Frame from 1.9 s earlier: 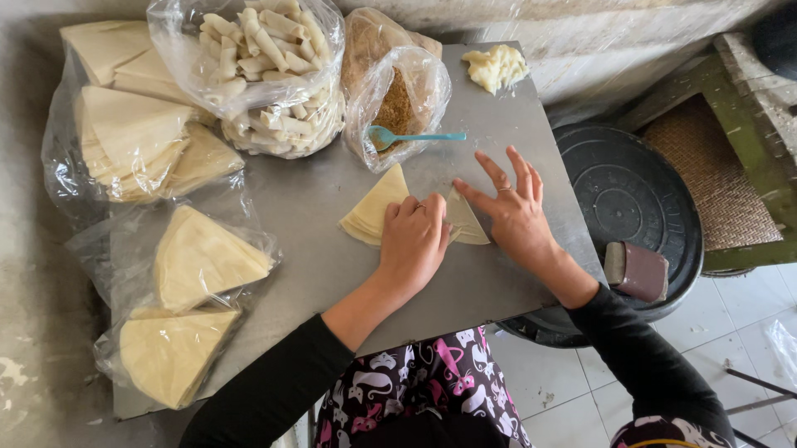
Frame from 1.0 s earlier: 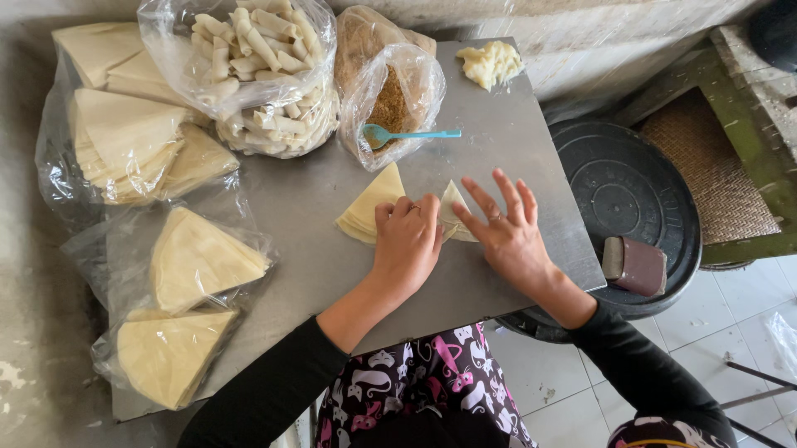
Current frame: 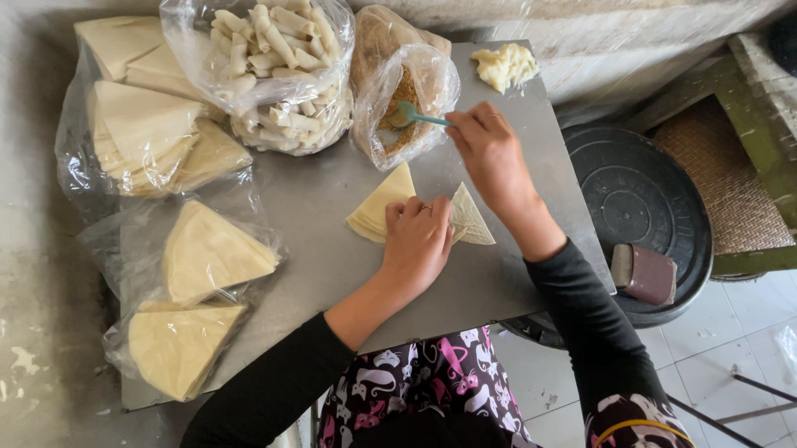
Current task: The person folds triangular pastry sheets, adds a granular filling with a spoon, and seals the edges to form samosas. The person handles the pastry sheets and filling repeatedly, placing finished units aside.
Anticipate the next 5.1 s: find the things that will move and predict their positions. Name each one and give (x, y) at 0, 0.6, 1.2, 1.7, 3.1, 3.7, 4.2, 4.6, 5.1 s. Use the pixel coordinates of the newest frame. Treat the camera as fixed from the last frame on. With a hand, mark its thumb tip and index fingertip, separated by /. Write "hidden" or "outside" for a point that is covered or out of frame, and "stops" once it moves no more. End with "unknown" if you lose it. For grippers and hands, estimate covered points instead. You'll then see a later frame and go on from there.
turquoise plastic spoon: (427, 118) (466, 154) (503, 226) (499, 206) (418, 154) stops
triangular pastry sheet: (468, 220) (468, 218) (469, 220) (468, 219) (467, 211) (467, 209) stops
left hand: (448, 228)/(445, 217) (454, 230)/(444, 213) (461, 235)/(445, 215) (458, 234)/(445, 214) (459, 212)/(453, 214) (457, 229)/(453, 220) (454, 210)/(448, 205) stops
right hand: (448, 131)/(448, 117) (501, 168)/(501, 154) (546, 250)/(548, 238) (540, 234)/(541, 228) (479, 222)/(480, 214) (477, 235)/(480, 221) (476, 212)/(483, 208) (472, 221)/(474, 211) (477, 211)/(478, 204)

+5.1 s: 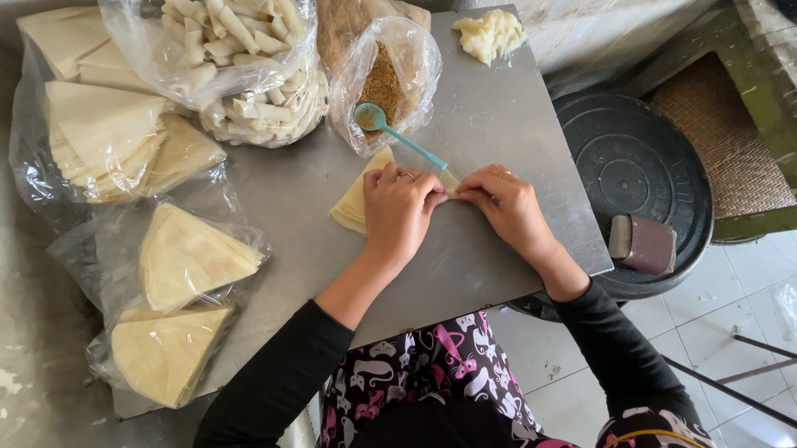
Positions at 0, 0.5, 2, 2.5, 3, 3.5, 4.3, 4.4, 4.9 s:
triangular pastry sheet: hidden hidden (370, 184) (433, 138) (459, 179) (468, 179) stops
left hand: (447, 193)/(437, 193) (443, 194)/(430, 191) (362, 213)/(351, 185) (359, 213)/(347, 184) (414, 183)/(402, 174) (451, 233)/(446, 213) stops
right hand: (464, 194)/(465, 186) (462, 196)/(463, 181) (370, 215)/(362, 198) (459, 124)/(455, 122) (487, 194)/(474, 172) (520, 71)/(487, 62) (538, 83)/(513, 67) (537, 86)/(512, 76) (490, 134)/(459, 140)

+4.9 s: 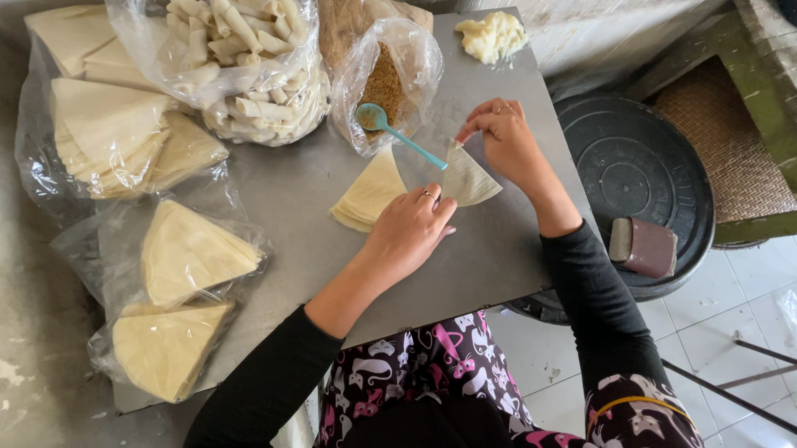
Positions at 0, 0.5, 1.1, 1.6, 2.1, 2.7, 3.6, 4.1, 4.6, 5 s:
turquoise plastic spoon: (401, 137) (401, 137) (401, 137) (401, 137) (401, 137) (401, 137) (401, 137) (391, 140) (410, 108) (391, 117)
triangular pastry sheet: (468, 178) (466, 178) (465, 180) (464, 181) (463, 180) (461, 176) (460, 177) (468, 195) stops
left hand: (451, 230)/(445, 210) (450, 230)/(446, 206) (446, 214)/(438, 199) (441, 205)/(437, 202) (440, 204)/(437, 202) (441, 205)/(436, 200) (443, 202)/(440, 201) (451, 198)/(443, 196) (457, 191)/(435, 173) (451, 184)/(441, 177)
right hand: (490, 135)/(459, 141) (501, 156)/(465, 147) (498, 159)/(455, 145) (491, 152)/(459, 143) (493, 174)/(469, 170) (480, 177)/(452, 171) (487, 151)/(465, 138) (419, 169)/(401, 160) (423, 124)/(418, 112) (413, 132)/(406, 116)

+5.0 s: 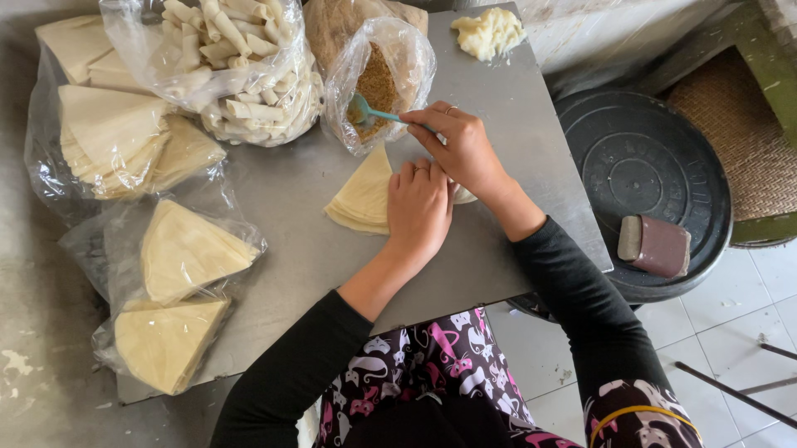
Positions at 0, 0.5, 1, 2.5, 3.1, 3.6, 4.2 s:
turquoise plastic spoon: (390, 116) (401, 114) (494, 158) (400, 116) stops
triangular pastry sheet: (463, 194) (463, 180) (467, 178) (466, 173) (461, 167) stops
left hand: (452, 182)/(441, 174) (459, 189)/(444, 176) (466, 199)/(440, 171) (459, 208)/(449, 179) (452, 180)/(447, 178) (455, 181)/(447, 181) (453, 174)/(446, 175)
right hand: (412, 130)/(405, 114) (432, 116)/(424, 106) (535, 169)/(528, 158) (491, 185)/(503, 178) (474, 179)/(483, 164) (479, 175)/(480, 168) (478, 174)/(469, 167)

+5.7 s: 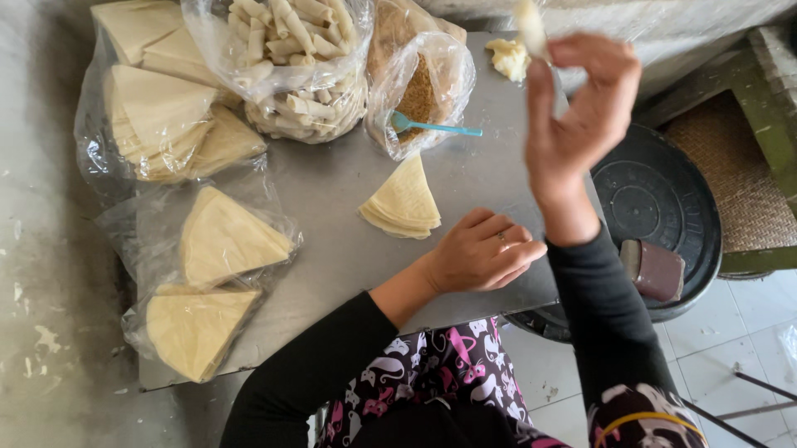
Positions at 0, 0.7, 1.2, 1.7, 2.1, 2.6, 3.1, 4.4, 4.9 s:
triangular pastry sheet: hidden (396, 195) (504, 132) (495, 159) stops
torn pastry sheet: hidden hidden hidden hidden (451, 178) (473, 168) (467, 157) (480, 183) (493, 181)
left hand: (531, 255)/(540, 247) (543, 289)/(554, 279) (519, 226)/(509, 221) (409, 187)/(409, 177) (450, 175)/(440, 165) (469, 180)/(454, 172) (473, 174)/(460, 146) (414, 127)/(394, 127) (478, 179)/(470, 161)
right hand: (538, 57)/(566, 58) (405, 209)/(402, 200) (533, 121)/(524, 113) (528, 144)/(520, 130) (468, 178)/(462, 160) (483, 172)/(474, 153) (482, 165)/(479, 151) (474, 196)/(472, 160) (490, 185)/(487, 158)

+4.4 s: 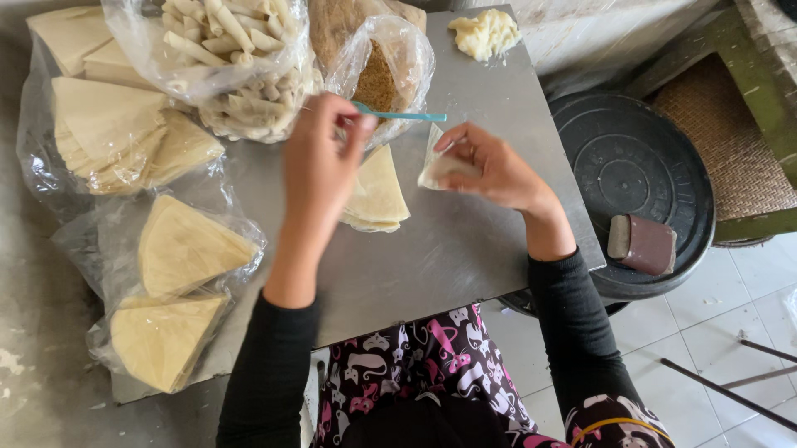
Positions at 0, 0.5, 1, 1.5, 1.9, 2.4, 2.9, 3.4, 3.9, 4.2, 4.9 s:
left hand: (372, 118)/(351, 119) (447, 167)/(437, 149) (447, 165)/(438, 144) (440, 174)/(429, 148) (432, 176)/(422, 163) (436, 173)/(429, 168) (439, 172)/(426, 159) stops
right hand: (442, 185)/(438, 148) (458, 172)/(454, 144) (462, 156)/(462, 136) (459, 169)/(462, 144) (519, 79)/(516, 61) (522, 76)/(497, 50) (510, 80)/(481, 84) (486, 135)/(440, 128) (485, 141)/(445, 126) (473, 139)/(446, 126) (470, 144)/(436, 131)

